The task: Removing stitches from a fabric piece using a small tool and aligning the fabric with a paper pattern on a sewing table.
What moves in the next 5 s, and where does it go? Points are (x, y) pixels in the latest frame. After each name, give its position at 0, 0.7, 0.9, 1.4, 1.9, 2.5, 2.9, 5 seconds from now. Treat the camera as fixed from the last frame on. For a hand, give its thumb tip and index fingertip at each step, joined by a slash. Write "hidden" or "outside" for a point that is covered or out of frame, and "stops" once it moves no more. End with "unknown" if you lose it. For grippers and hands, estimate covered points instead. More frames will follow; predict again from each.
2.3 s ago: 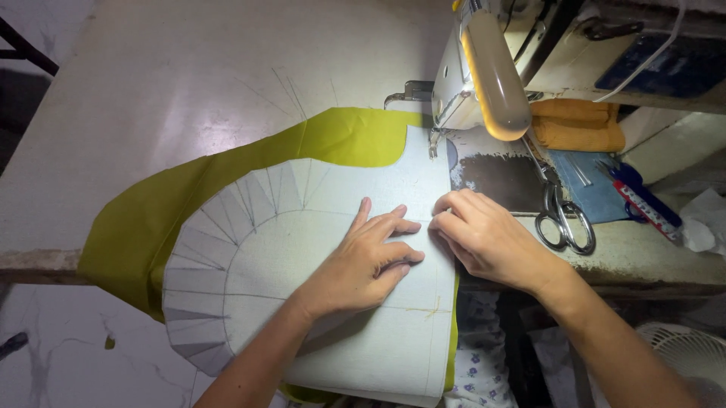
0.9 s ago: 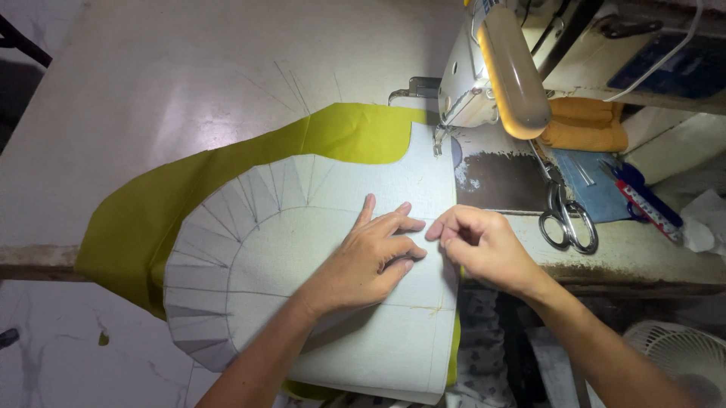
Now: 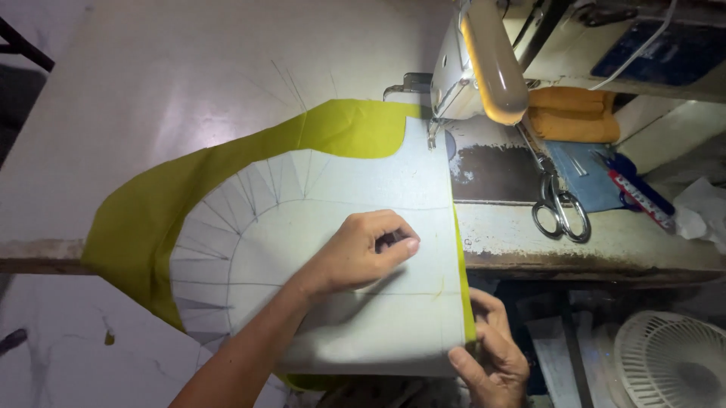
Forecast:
green fabric piece with attached white pattern: (297, 238) (278, 232) (276, 234) (273, 235) (271, 233) (377, 172) (363, 183) (376, 183)
left hand: (414, 246)/(414, 252) (384, 241)/(402, 226) (383, 240)/(406, 224) (382, 238)/(403, 223) (381, 236)/(402, 223) (387, 228)/(386, 234) (339, 224)/(343, 233) (352, 229)/(359, 238)
right hand: (455, 354)/(457, 352) (382, 293)/(384, 258) (439, 230)/(425, 226) (440, 227)/(423, 227) (416, 237)/(415, 248) (474, 316)/(472, 334) (547, 353)/(561, 356) (585, 351)/(601, 362)

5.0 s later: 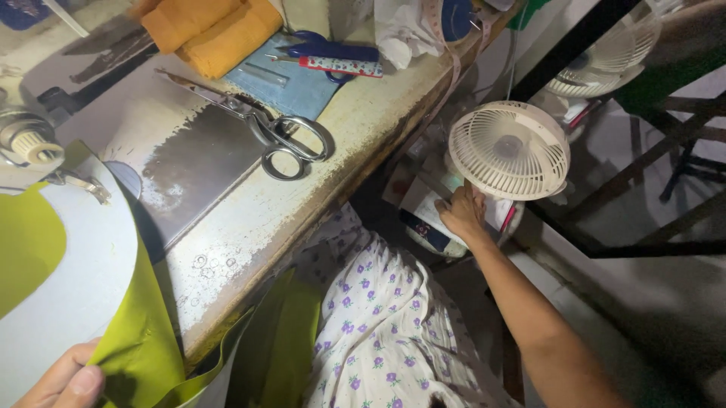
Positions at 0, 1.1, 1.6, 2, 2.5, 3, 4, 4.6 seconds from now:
green fabric piece with attached white pattern: (79, 295) outside outside outside outside outside outside outside
left hand: (100, 369)/(133, 354) (128, 361)/(157, 355) outside outside outside/(29, 399) (148, 392)/(135, 357) (149, 389)/(138, 356) (149, 395)/(138, 362)
right hand: (437, 201)/(455, 195) (291, 341)/(275, 312) (293, 324)/(276, 343) (282, 346)/(261, 333) (274, 366)/(258, 364) (194, 341)/(183, 353) (162, 354)/(194, 341) (215, 361)/(221, 369)

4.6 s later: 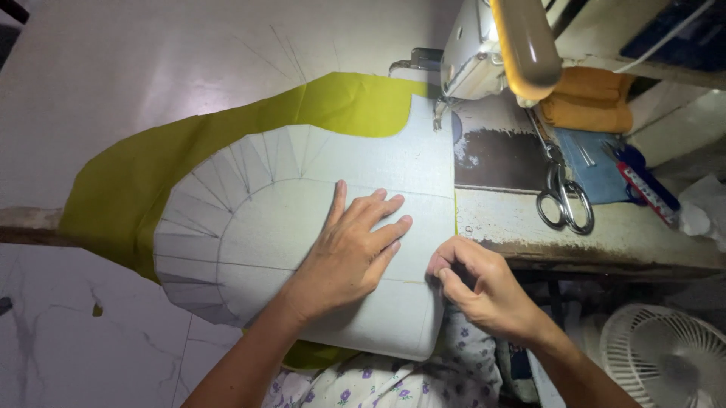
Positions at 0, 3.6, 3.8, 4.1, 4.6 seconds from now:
green fabric piece with attached white pattern: (290, 215) hidden hidden (312, 205) (311, 213)
right hand: (441, 270)/(436, 277) (724, 369)/outside (520, 344)/(506, 328) (451, 338)/(442, 337) (469, 323)/(461, 317)

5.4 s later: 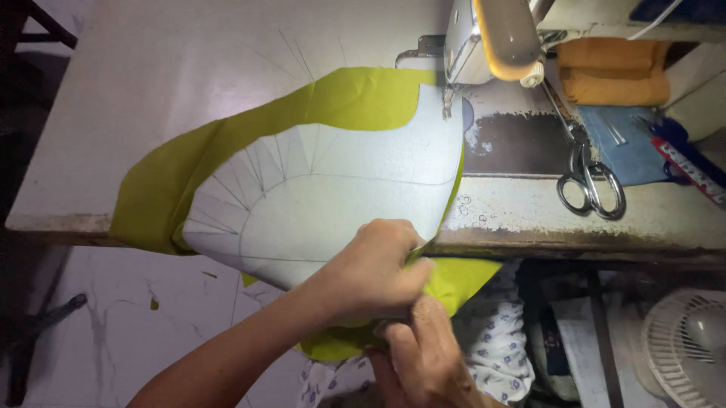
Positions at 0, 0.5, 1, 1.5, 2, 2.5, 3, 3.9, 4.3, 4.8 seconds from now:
green fabric piece with attached white pattern: (312, 202) (308, 206) (308, 206) (305, 207) (301, 209) (310, 210) (316, 220) (312, 221) (308, 221) (307, 207)
left hand: (432, 273)/(397, 276) (393, 259)/(397, 277) (394, 258)/(383, 272) (397, 262)/(381, 275) (419, 259)/(393, 281) (426, 252)/(408, 256) (355, 175)/(350, 140) (371, 186)/(403, 152) (396, 192)/(432, 166) (406, 203)/(454, 190)
right hand: (378, 347)/(388, 335) (435, 259)/(425, 246) (431, 258)/(429, 245) (439, 264)/(438, 271) (432, 295)/(426, 299) (487, 291)/(462, 281) (479, 293)/(465, 272) (443, 306)/(430, 290) (440, 303)/(429, 286) (438, 309)/(429, 295)

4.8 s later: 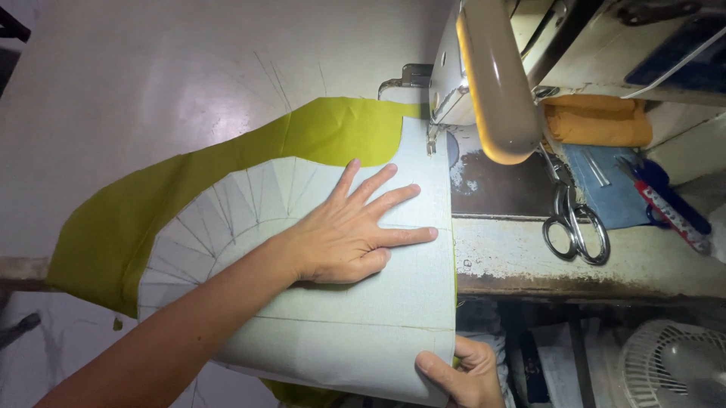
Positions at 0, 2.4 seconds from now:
left hand: (386, 249)/(436, 236) (372, 222)/(418, 204)

